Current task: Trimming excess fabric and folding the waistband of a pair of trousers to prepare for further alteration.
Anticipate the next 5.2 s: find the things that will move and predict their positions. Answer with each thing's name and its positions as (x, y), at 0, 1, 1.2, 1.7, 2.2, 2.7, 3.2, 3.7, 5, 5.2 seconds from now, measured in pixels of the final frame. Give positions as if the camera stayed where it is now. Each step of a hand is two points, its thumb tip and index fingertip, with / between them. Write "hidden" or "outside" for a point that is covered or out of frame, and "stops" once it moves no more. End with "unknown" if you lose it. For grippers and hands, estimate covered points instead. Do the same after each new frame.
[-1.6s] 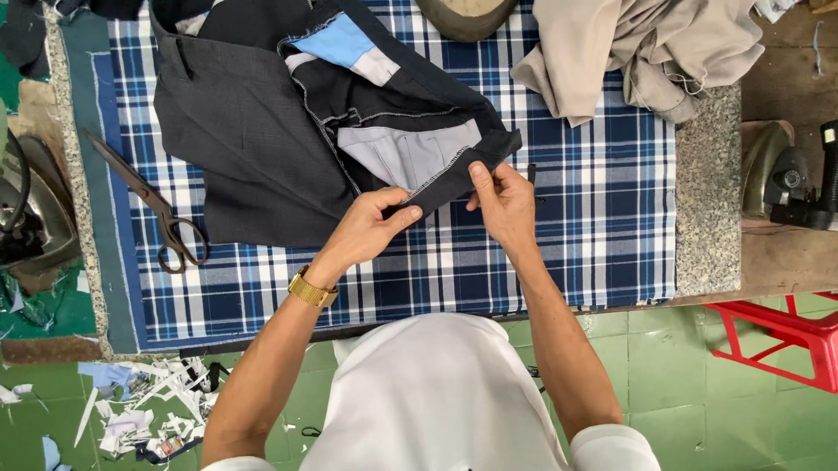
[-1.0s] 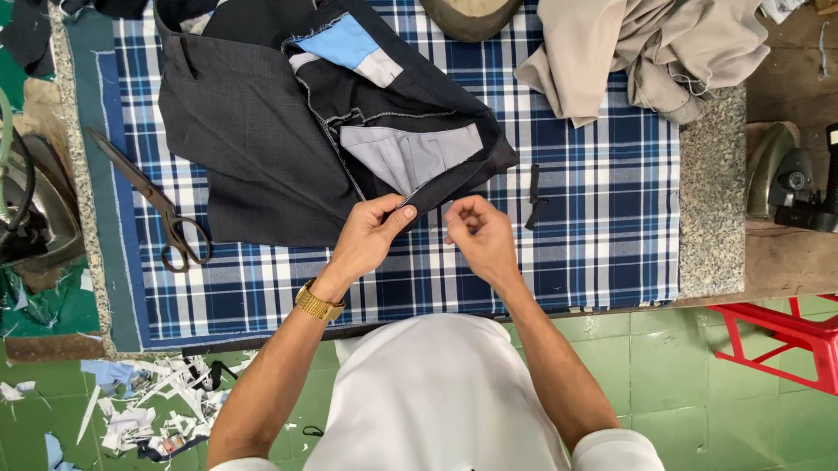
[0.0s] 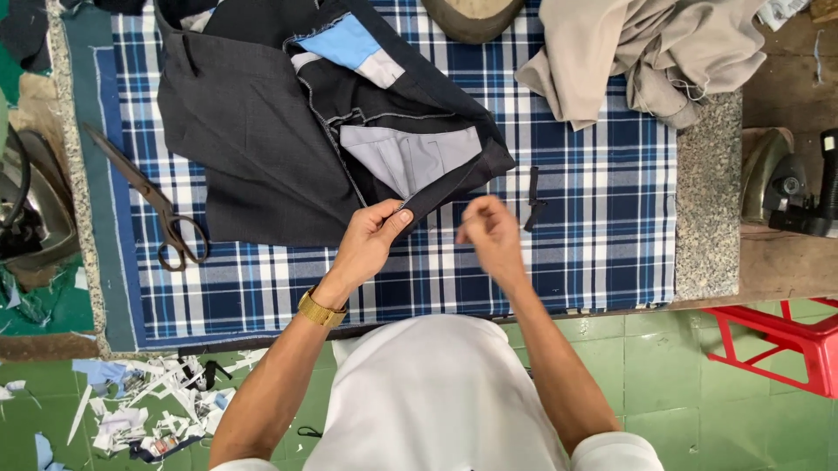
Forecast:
left hand: (404, 213)/(418, 220) (408, 216)/(420, 226) (413, 216)/(424, 225) (410, 218)/(421, 228) (416, 218)/(429, 224) (414, 216)/(426, 225) (406, 221)/(418, 229) (377, 195)/(399, 197) (391, 213)/(400, 214) (392, 215)/(400, 217)
right hand: (468, 218)/(466, 216) (451, 224)/(449, 225) (433, 228)/(429, 233) (462, 217)/(458, 220) (431, 222)/(428, 230) (439, 224)/(437, 231) (479, 210)/(472, 219) (454, 184)/(449, 208) (404, 222)/(402, 229) (416, 219)/(415, 225)

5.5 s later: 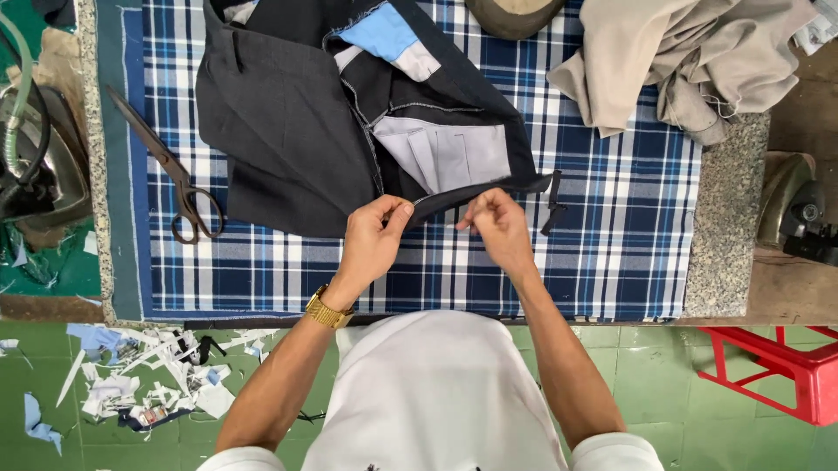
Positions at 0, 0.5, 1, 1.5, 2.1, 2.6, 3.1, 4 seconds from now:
left hand: (405, 208)/(414, 213) (412, 210)/(419, 216) (421, 209)/(429, 212) (413, 200)/(422, 202) (425, 209)/(434, 211) (418, 207)/(426, 210) (427, 214)/(432, 214) (431, 215)/(435, 219)
right hand: (475, 208)/(476, 214) (432, 221)/(428, 225) (443, 228)/(435, 230) (439, 221)/(435, 221) (437, 215)/(433, 220) (450, 220)/(449, 220) (435, 216)/(435, 218) (488, 184)/(483, 179)

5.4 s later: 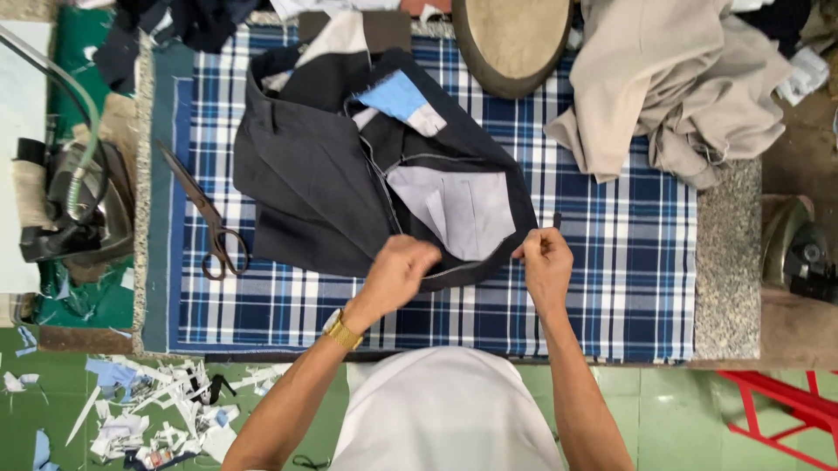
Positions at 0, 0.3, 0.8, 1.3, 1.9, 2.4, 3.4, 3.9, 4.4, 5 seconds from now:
dark gray trousers: (382, 167) (381, 171) (373, 166) (384, 196) (382, 200) (377, 201) (370, 199) (377, 188) (373, 194) (371, 195)
left hand: (440, 255)/(441, 260) (380, 187)/(377, 169) (383, 151)/(340, 102) (409, 318)/(438, 307) (384, 261)/(393, 253) (411, 247)/(416, 243) (433, 246)/(435, 245) (415, 253)/(400, 224) (436, 249)/(436, 239) (443, 275)/(447, 283)
right hand: (531, 235)/(522, 246) (476, 255)/(472, 243) (436, 247)/(428, 240) (436, 266)/(415, 223) (450, 265)/(448, 283) (433, 258)/(414, 264) (458, 228)/(450, 231) (549, 203)/(532, 195) (525, 218)/(504, 218) (533, 220)/(513, 225)

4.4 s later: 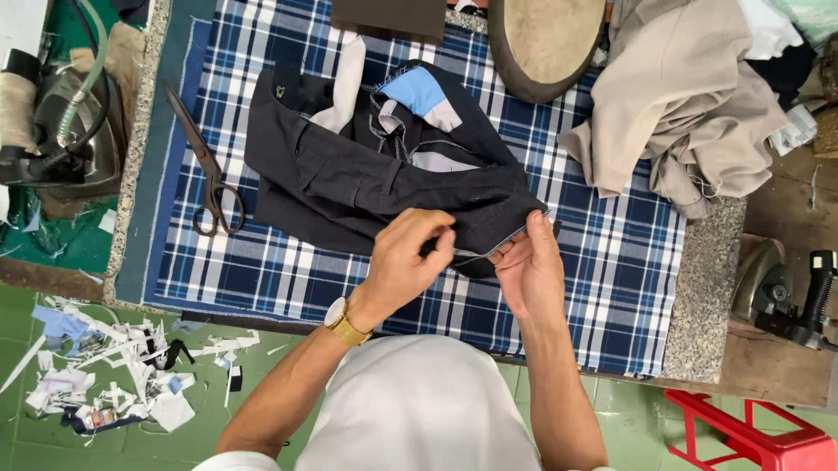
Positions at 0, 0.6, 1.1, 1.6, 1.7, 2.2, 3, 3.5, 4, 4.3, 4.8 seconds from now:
left hand: (451, 231)/(454, 221) (453, 259)/(456, 267) (461, 240)/(465, 235) (464, 254)/(470, 255) (464, 269)/(470, 274) (470, 230)/(475, 231) (458, 235)/(464, 235) (479, 242)/(483, 243) (460, 224)/(454, 203) (440, 209)/(440, 216) (443, 197)/(439, 203)
right hand: (539, 215)/(518, 212) (544, 219)/(525, 221) (535, 228)/(517, 228) (534, 233)/(515, 231) (537, 230)/(517, 226) (520, 236)/(501, 231) (517, 222)/(508, 214) (524, 220)/(520, 221) (551, 184)/(538, 175) (538, 185)/(516, 169) (517, 194)/(501, 195)

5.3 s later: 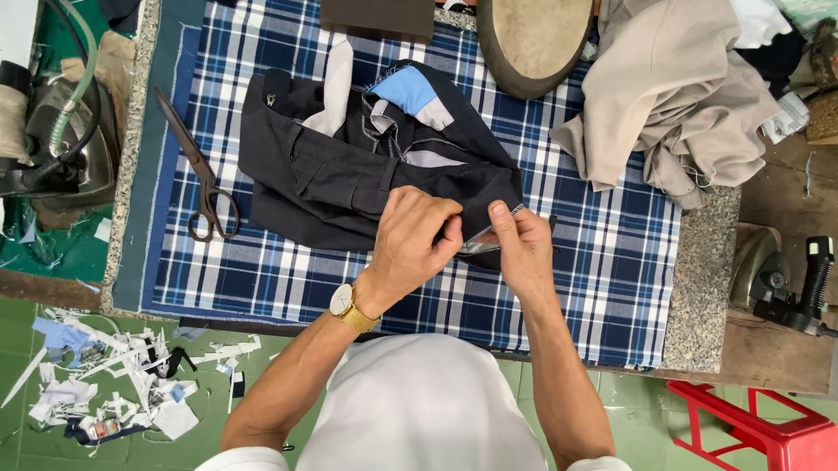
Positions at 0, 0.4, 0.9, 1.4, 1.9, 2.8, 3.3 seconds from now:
left hand: (455, 213)/(461, 207) (455, 216)/(458, 213) (436, 221)/(443, 222) (446, 225)/(450, 229) (427, 229)/(431, 232) (439, 233)/(442, 237) (449, 225)/(450, 228)
right hand: (504, 212)/(486, 218) (491, 216)/(478, 223) (515, 191)/(490, 204) (502, 200)/(480, 211) (531, 179)/(488, 184) (528, 186)/(490, 199) (520, 205)/(495, 230)

